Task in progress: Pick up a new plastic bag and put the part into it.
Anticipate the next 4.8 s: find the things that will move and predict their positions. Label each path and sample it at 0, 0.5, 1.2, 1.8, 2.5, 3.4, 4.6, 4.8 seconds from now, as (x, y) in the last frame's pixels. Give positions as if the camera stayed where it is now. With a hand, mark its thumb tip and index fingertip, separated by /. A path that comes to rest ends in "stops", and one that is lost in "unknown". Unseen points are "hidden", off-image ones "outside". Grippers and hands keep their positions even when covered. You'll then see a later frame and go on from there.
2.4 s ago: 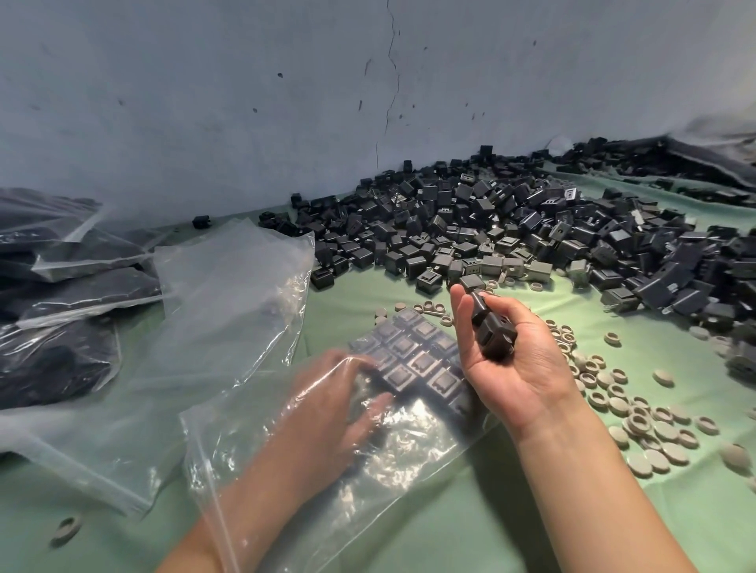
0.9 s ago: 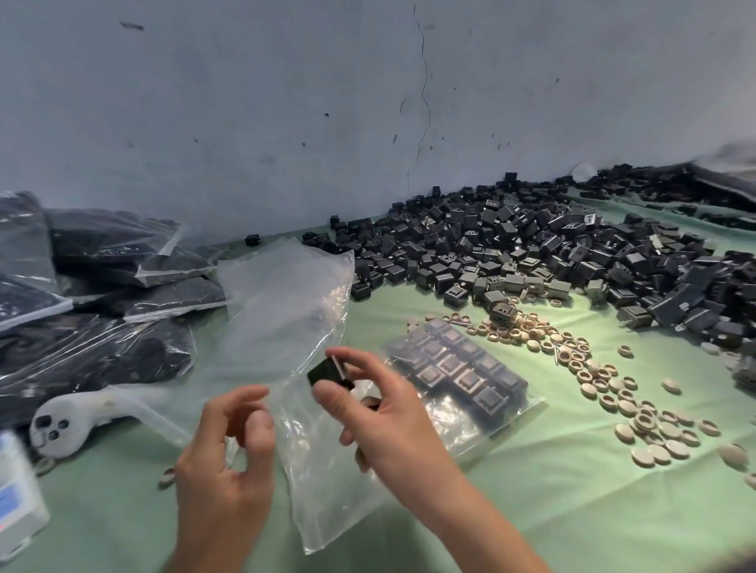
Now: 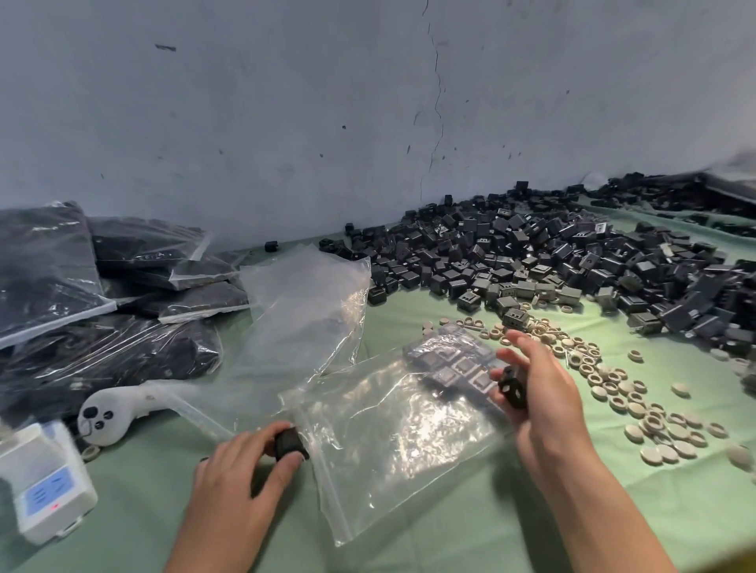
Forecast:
clear zip bag with rows of black parts: (396, 428) (413, 419) (412, 418) (423, 412) (423, 412) (408, 420) (398, 420) (399, 420)
small black cube part: (289, 444) (394, 423) (457, 396) hidden hidden hidden hidden hidden
small black cube part: (514, 389) (534, 376) (513, 343) (461, 316) (347, 369) (385, 443) (440, 411) hidden
left hand: (302, 464)/(294, 433) (404, 424)/(411, 418) (452, 402)/(472, 382) (260, 383)/(280, 378) (354, 399)/(338, 346) (379, 460)/(398, 432) (480, 428)/(431, 425) (428, 409)/(410, 436)
right hand: (514, 336)/(498, 334) (539, 335)/(528, 327) (510, 350)/(510, 315) (465, 302)/(458, 306) (335, 365)/(346, 354) (513, 314)/(502, 306) (494, 334)/(484, 330) (466, 342)/(454, 333)

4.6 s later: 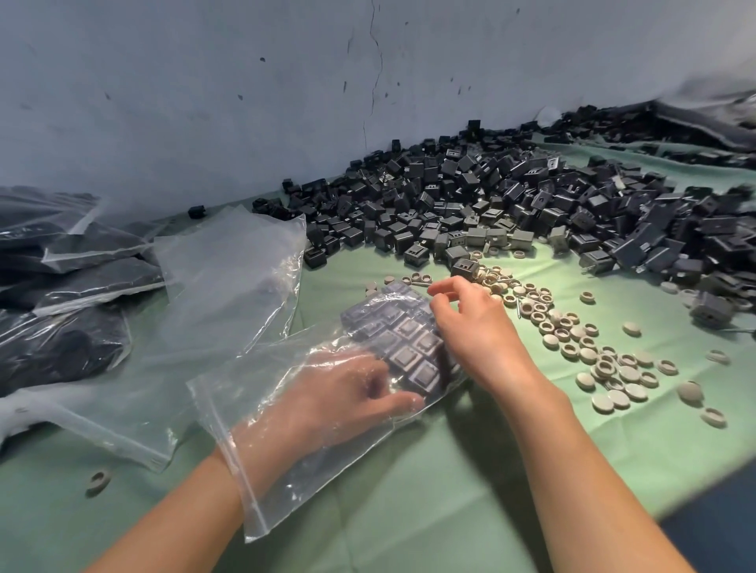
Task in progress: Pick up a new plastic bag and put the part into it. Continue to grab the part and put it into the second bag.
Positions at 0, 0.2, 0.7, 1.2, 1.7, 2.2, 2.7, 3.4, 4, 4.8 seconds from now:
clear zip bag with rows of black parts: (331, 399) (331, 400) (348, 383) (349, 403) (407, 364) (387, 379) (384, 375) (384, 375) (384, 375) (424, 362)
handful of black cube parts: hidden hidden hidden hidden hidden (332, 229) (346, 228) (366, 239) (372, 241) (228, 331)
left hand: (421, 398)/(370, 400) (362, 385)/(344, 417) (211, 334)/(263, 355) (233, 369)/(248, 389) (291, 273)/(291, 299) (357, 231)/(297, 215) (350, 224)/(335, 215) (385, 248)/(373, 221) (384, 254)/(378, 231) (232, 296)/(261, 301)
right hand: (436, 289)/(427, 286) (405, 302)/(394, 293) (361, 333)/(370, 299) (345, 324)/(344, 298) (410, 280)/(408, 264) (418, 268)/(406, 263) (425, 268)/(415, 264) (425, 267)/(414, 262) (430, 260)/(419, 255) (336, 372)/(325, 356)

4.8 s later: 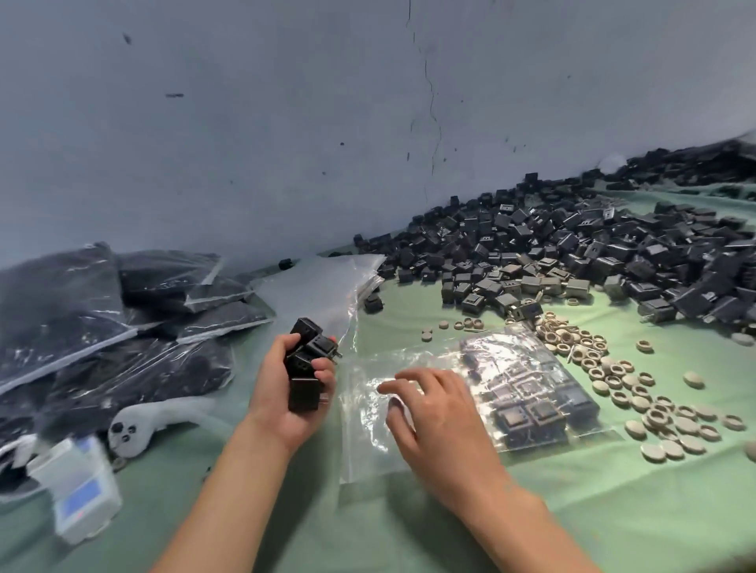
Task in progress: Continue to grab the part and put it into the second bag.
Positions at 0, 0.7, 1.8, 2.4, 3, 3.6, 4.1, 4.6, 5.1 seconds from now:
clear zip bag with rows of black parts: (472, 402) (479, 398) (473, 395) (470, 397) (466, 401) (463, 415) (473, 423) (464, 424) (462, 430)
handful of black cube parts: (307, 362) (317, 406) (330, 399) (330, 397) (391, 387) (369, 396) (414, 359) (398, 404) (398, 404)
left hand: (311, 334)/(332, 339) (321, 369)/(340, 374) (310, 360)/(331, 362) (354, 406)/(336, 381) (354, 398)/(359, 416) (401, 406)/(396, 371) (443, 374)/(432, 378) (447, 361)/(445, 368) (441, 371)/(436, 347)
right hand: (388, 400)/(381, 387) (368, 416)/(369, 389) (367, 390)/(352, 377) (338, 405)/(334, 390) (325, 414)/(315, 407) (459, 345)/(448, 335) (456, 338)/(446, 335) (472, 333)/(455, 321) (461, 338)/(453, 326)

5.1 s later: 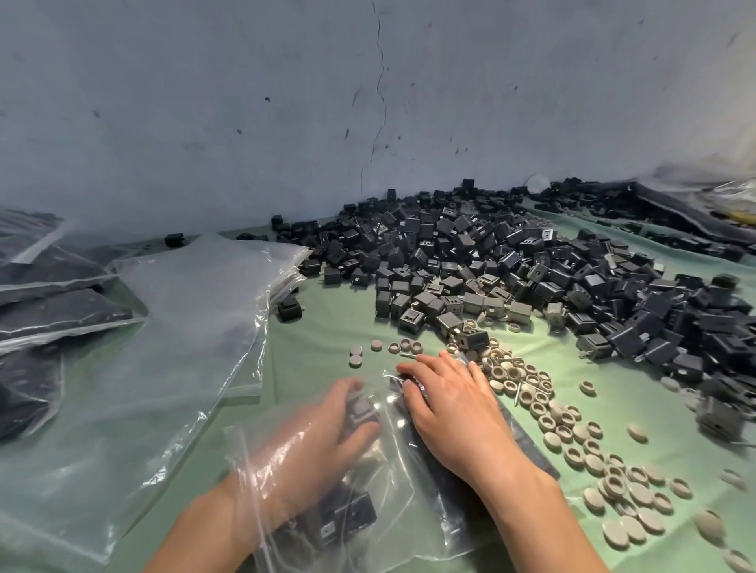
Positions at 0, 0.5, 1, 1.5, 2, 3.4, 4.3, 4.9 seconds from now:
clear zip bag with rows of black parts: (390, 475) (392, 474) (387, 479) (385, 482) (387, 487) (379, 488) (377, 487) (384, 488)
left hand: (378, 417)/(374, 383) (379, 417)/(380, 425) (357, 427)/(378, 409) (367, 429)/(384, 396) (357, 471)/(374, 421) (374, 444)/(387, 414) (387, 440)/(378, 433) (354, 497)/(371, 453)
right hand: (406, 372)/(395, 353) (406, 372)/(395, 353) (408, 371)/(393, 354) (390, 383)/(381, 364) (375, 393)/(380, 369) (418, 376)/(401, 358) (418, 376)/(402, 359) (434, 377)/(412, 359)

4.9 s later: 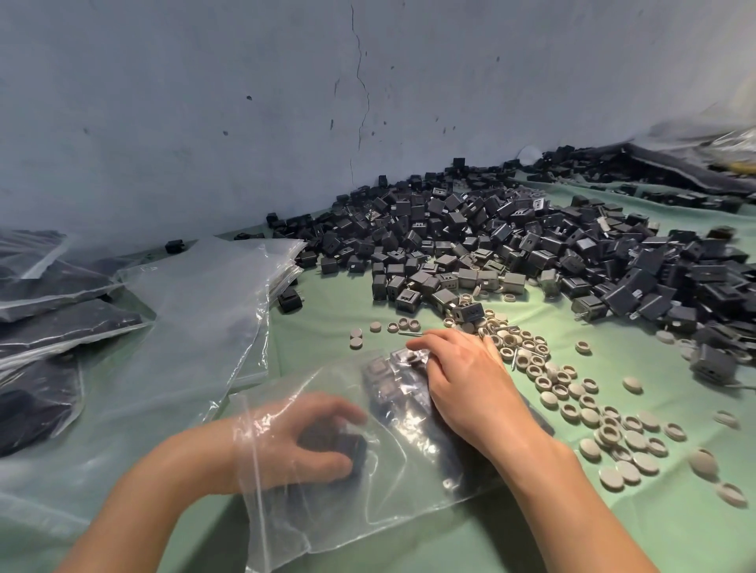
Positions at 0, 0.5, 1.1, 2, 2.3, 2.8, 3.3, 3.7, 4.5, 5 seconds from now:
handful of black cube parts: (325, 473) (340, 447) (335, 447) (308, 456) (318, 458) (354, 455) (393, 456) (403, 445) (399, 420) (399, 420)
left hand: (358, 463)/(372, 423) (353, 425)/(386, 407) (346, 464)/(361, 430) (332, 460)/(331, 411) (322, 478)/(331, 445) (349, 476)/(366, 439) (370, 473)/(378, 452) (392, 456)/(378, 452) (318, 481)/(320, 435) (353, 488)/(361, 449)
right hand: (429, 349)/(407, 335) (449, 348)/(427, 332) (450, 348)/(430, 332) (447, 348)/(428, 336) (440, 347)/(421, 336) (445, 347)/(423, 334) (447, 348)/(421, 334) (449, 348)/(423, 334) (443, 347)/(422, 335) (439, 347)/(419, 336)

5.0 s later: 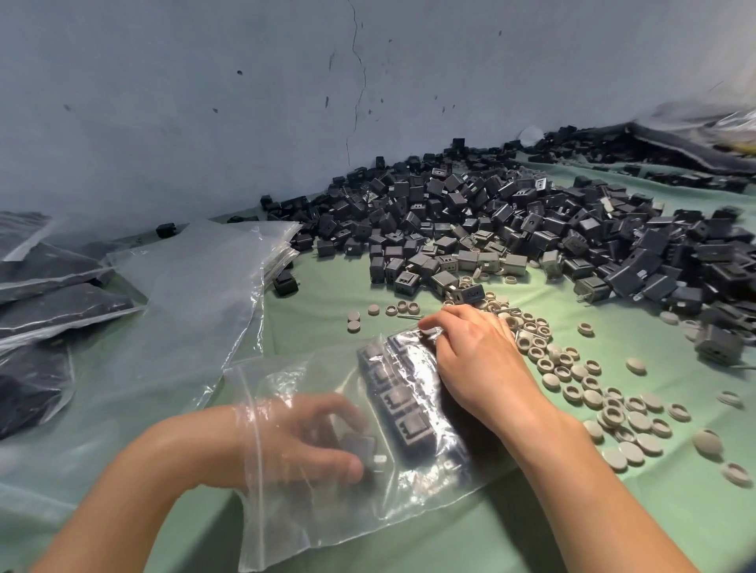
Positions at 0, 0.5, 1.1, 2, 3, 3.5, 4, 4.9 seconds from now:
clear zip bag with rows of black parts: (380, 432) (381, 429) (382, 432) (387, 443) (404, 430) (413, 414) (395, 424) (409, 396)
left hand: (352, 471)/(360, 432) (367, 446)/(344, 462) (374, 491)/(404, 452) (410, 493)/(384, 462) (418, 463)/(384, 428) (387, 377)/(400, 374) (246, 326)/(270, 376) (427, 287)/(408, 232)
right hand: (439, 329)/(419, 318) (441, 328)/(421, 317) (438, 328)/(420, 317) (425, 331)/(408, 323) (408, 345)/(398, 332) (395, 349)/(384, 328) (380, 352)/(376, 328) (443, 303)/(449, 272)

